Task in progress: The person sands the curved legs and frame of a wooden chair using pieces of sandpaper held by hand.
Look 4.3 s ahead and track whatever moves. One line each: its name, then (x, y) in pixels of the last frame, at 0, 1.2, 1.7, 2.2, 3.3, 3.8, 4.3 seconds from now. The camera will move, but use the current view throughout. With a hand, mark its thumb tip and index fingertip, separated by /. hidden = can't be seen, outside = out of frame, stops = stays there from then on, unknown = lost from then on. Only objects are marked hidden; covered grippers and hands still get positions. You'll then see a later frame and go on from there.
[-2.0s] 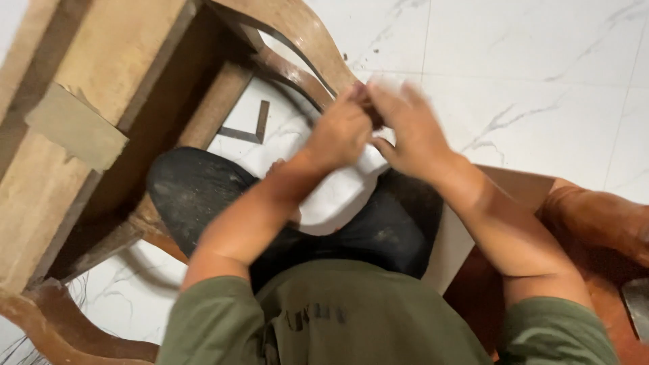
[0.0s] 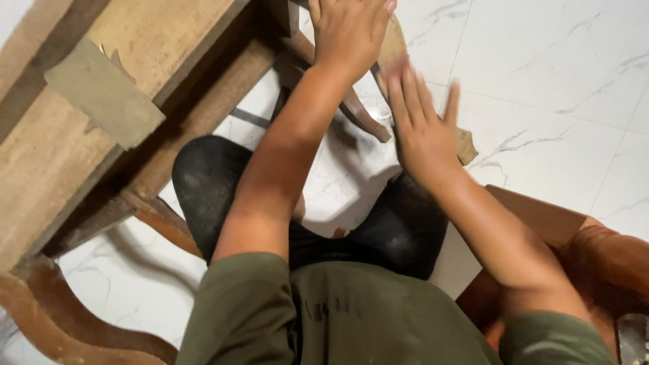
folded reddish-brown sandpaper: (399, 69) (413, 112) (394, 77) (402, 103) (412, 116) (437, 138) (417, 109)
right hand: (413, 116)/(393, 84) (427, 129)/(405, 110) (417, 106)/(395, 85) (422, 123)/(403, 104) (423, 136)/(411, 119) (453, 152)/(437, 139) (428, 128)/(415, 113)

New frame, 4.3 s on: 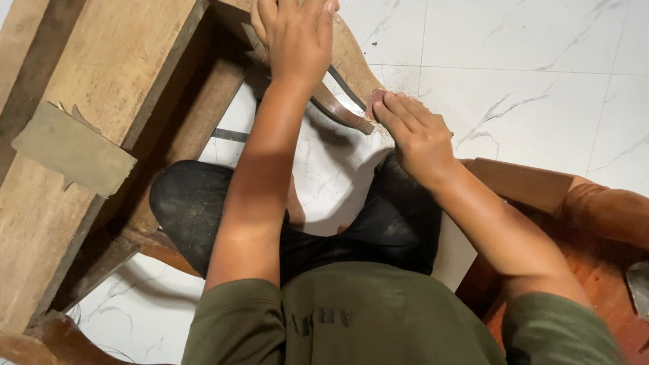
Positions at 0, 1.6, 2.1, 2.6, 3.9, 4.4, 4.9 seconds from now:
folded reddish-brown sandpaper: (379, 102) (378, 113) (412, 131) (461, 148) (376, 94) (362, 75) (379, 79)
right hand: (394, 118)/(378, 107) (401, 124)/(377, 107) (424, 141)/(410, 127) (475, 158)/(468, 145) (376, 107)/(365, 87) (357, 96)/(359, 63) (374, 74)/(395, 65)

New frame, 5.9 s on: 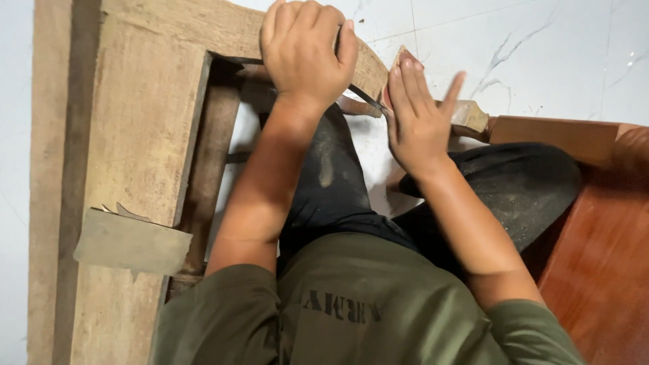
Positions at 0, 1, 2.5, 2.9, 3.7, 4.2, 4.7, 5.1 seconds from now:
folded reddish-brown sandpaper: (402, 76) (384, 96) (516, 131) (509, 119) (486, 130) (478, 126) (482, 119) (475, 129)
left hand: (348, 20)/(337, 31) (349, 21)/(341, 27) (356, 19)/(349, 27) (354, 19)/(351, 27) (470, 86)/(429, 105) (467, 87)/(428, 102) (462, 86)/(424, 107) (462, 84)/(425, 107)
right hand: (387, 98)/(394, 69) (381, 113)/(376, 91) (529, 166)/(535, 135) (506, 118)/(510, 109) (479, 122)/(489, 116) (485, 120)/(493, 110) (483, 111)/(499, 110) (480, 117)/(490, 102)

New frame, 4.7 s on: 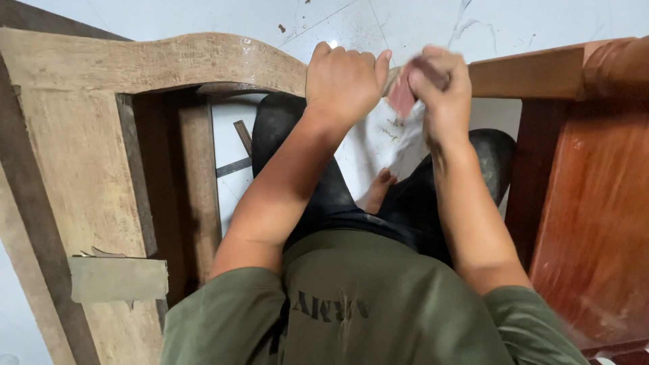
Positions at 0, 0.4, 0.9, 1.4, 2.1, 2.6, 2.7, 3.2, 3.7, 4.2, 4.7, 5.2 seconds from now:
folded reddish-brown sandpaper: (414, 85) (412, 96) (434, 96) (462, 77) (431, 86) (452, 89) (455, 87) (439, 78) (427, 94) (428, 76) (429, 81) (426, 103)
right hand: (413, 76)/(429, 71) (412, 83)/(421, 63) (440, 95)/(456, 87) (467, 69)/(466, 55) (426, 86)/(439, 47) (445, 90)/(453, 76) (445, 84)/(461, 69) (421, 79)/(430, 57) (408, 83)/(410, 107) (416, 63)/(422, 72) (409, 64)/(426, 79) (413, 94)/(415, 91)

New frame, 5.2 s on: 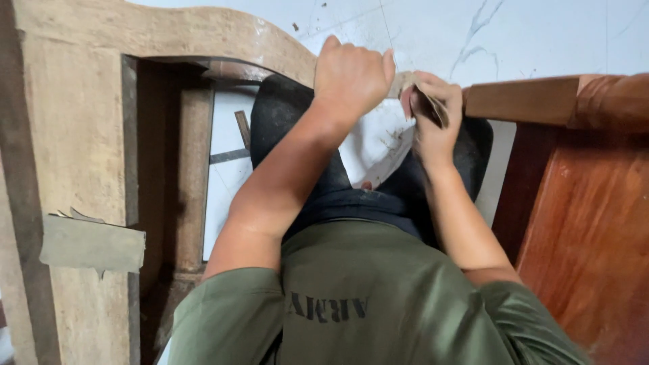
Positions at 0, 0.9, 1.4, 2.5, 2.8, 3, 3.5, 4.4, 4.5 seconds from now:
folded reddish-brown sandpaper: (426, 104) (427, 90) (429, 82) (415, 99) (418, 109) (456, 77) (474, 95) (433, 76) (432, 86)
left hand: (391, 54)/(364, 81) (391, 54)/(364, 83) (392, 53)/(366, 78) (392, 52)/(365, 85) (391, 55)/(365, 83) (399, 58)/(369, 74) (437, 95)/(411, 102) (405, 51)/(383, 67) (399, 51)/(374, 69)
right hand: (415, 94)/(417, 91) (415, 105)/(427, 108) (417, 62)/(427, 98) (414, 91)/(425, 90) (411, 97)/(425, 102) (447, 70)/(436, 74) (458, 86)/(468, 82) (418, 67)/(425, 62) (417, 82)/(425, 79)

